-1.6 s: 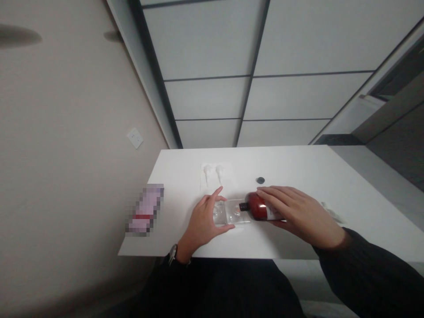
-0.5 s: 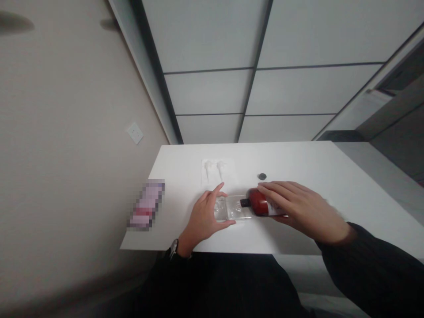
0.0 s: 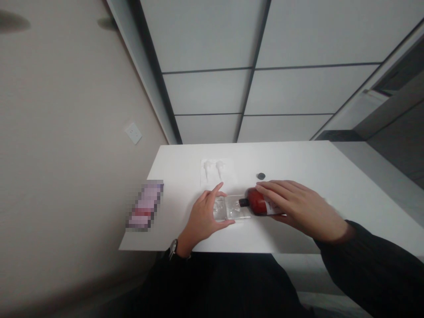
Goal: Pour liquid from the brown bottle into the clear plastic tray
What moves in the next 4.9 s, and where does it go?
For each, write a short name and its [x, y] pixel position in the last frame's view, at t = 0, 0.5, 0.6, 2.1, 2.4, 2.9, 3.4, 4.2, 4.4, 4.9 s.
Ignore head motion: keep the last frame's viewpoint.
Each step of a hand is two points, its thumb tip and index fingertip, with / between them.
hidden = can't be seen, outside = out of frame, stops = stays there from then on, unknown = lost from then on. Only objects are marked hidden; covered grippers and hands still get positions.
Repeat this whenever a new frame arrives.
right hand: [275, 203]/[256, 189] [274, 204]/[256, 189] [274, 204]/[256, 189] [280, 201]/[259, 187] [280, 201]/[259, 188] [280, 198]/[260, 188] stops

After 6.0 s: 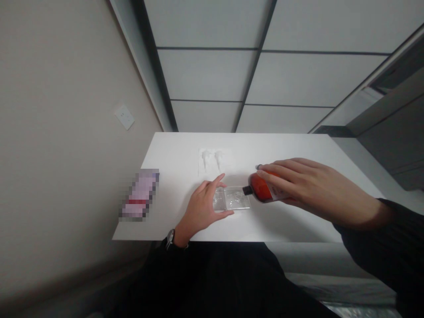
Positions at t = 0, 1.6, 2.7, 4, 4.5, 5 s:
brown bottle: [268, 186] [263, 187] hidden [253, 192] [250, 189] [250, 183]
left hand: [231, 212]/[227, 174] [188, 184]/[196, 170] [193, 181]/[198, 171] [204, 180]/[207, 176] stops

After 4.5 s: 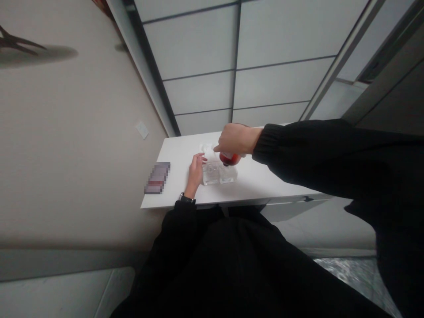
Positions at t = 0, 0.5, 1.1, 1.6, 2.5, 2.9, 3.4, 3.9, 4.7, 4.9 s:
brown bottle: [231, 155] [232, 153] [237, 153] [252, 158] stops
crumpled white tissue: hidden hidden hidden [301, 157] [263, 166] [216, 180] [213, 170] [209, 159] [210, 163] [211, 168]
left hand: [200, 155]/[205, 156] [200, 156]/[204, 155] [199, 156]/[203, 155] [201, 157]/[202, 158] [199, 155]/[203, 156] [202, 157]/[204, 156] [217, 178]/[209, 158] stops
right hand: [227, 150]/[223, 153] [232, 155]/[227, 151] [242, 160]/[230, 150] [246, 166]/[252, 150] [268, 188]/[262, 172] [227, 197]/[212, 190] [220, 165]/[207, 155] [216, 167]/[208, 157] [216, 167]/[212, 169] [218, 173]/[214, 174]

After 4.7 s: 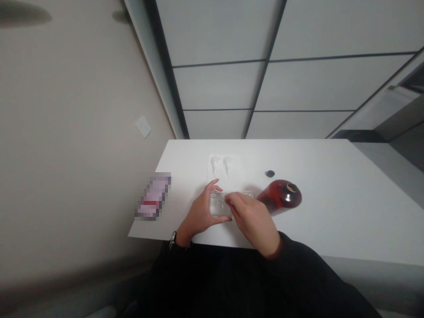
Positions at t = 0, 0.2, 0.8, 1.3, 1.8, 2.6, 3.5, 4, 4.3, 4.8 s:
brown bottle: [280, 197] [280, 197] [280, 197] [280, 197] [280, 197] [280, 197] [280, 197] [277, 193] [269, 182] [268, 182]
clear plastic tray: [229, 204] [229, 204] [229, 204] [229, 204] [229, 204] [229, 204] [236, 204] [235, 194] [233, 188] [230, 188]
crumpled white tissue: [225, 201] [227, 215] [211, 192] [211, 198] [249, 191] [280, 215] [315, 211] [327, 207] [327, 207] hidden
small black bottle cap: [270, 173] [270, 173] [270, 173] [270, 173] [270, 173] [270, 173] [270, 173] [270, 173] [274, 171] [283, 165]
left hand: [230, 219]/[219, 180] [231, 218]/[219, 181] [231, 219]/[208, 175] [231, 219]/[206, 175] [232, 218]/[222, 185] [251, 228]/[250, 190] [239, 223]/[240, 184] [235, 206]/[236, 176] [235, 199]/[234, 170] [228, 181]/[221, 154]
right hand: [231, 203]/[226, 204] [235, 217]/[230, 218] [220, 191]/[210, 192] [218, 193]/[209, 198] [258, 194]/[250, 189] [291, 224]/[283, 222] [323, 218]/[318, 213] [273, 206]/[284, 182] [264, 193]/[272, 170] [273, 175]/[269, 165]

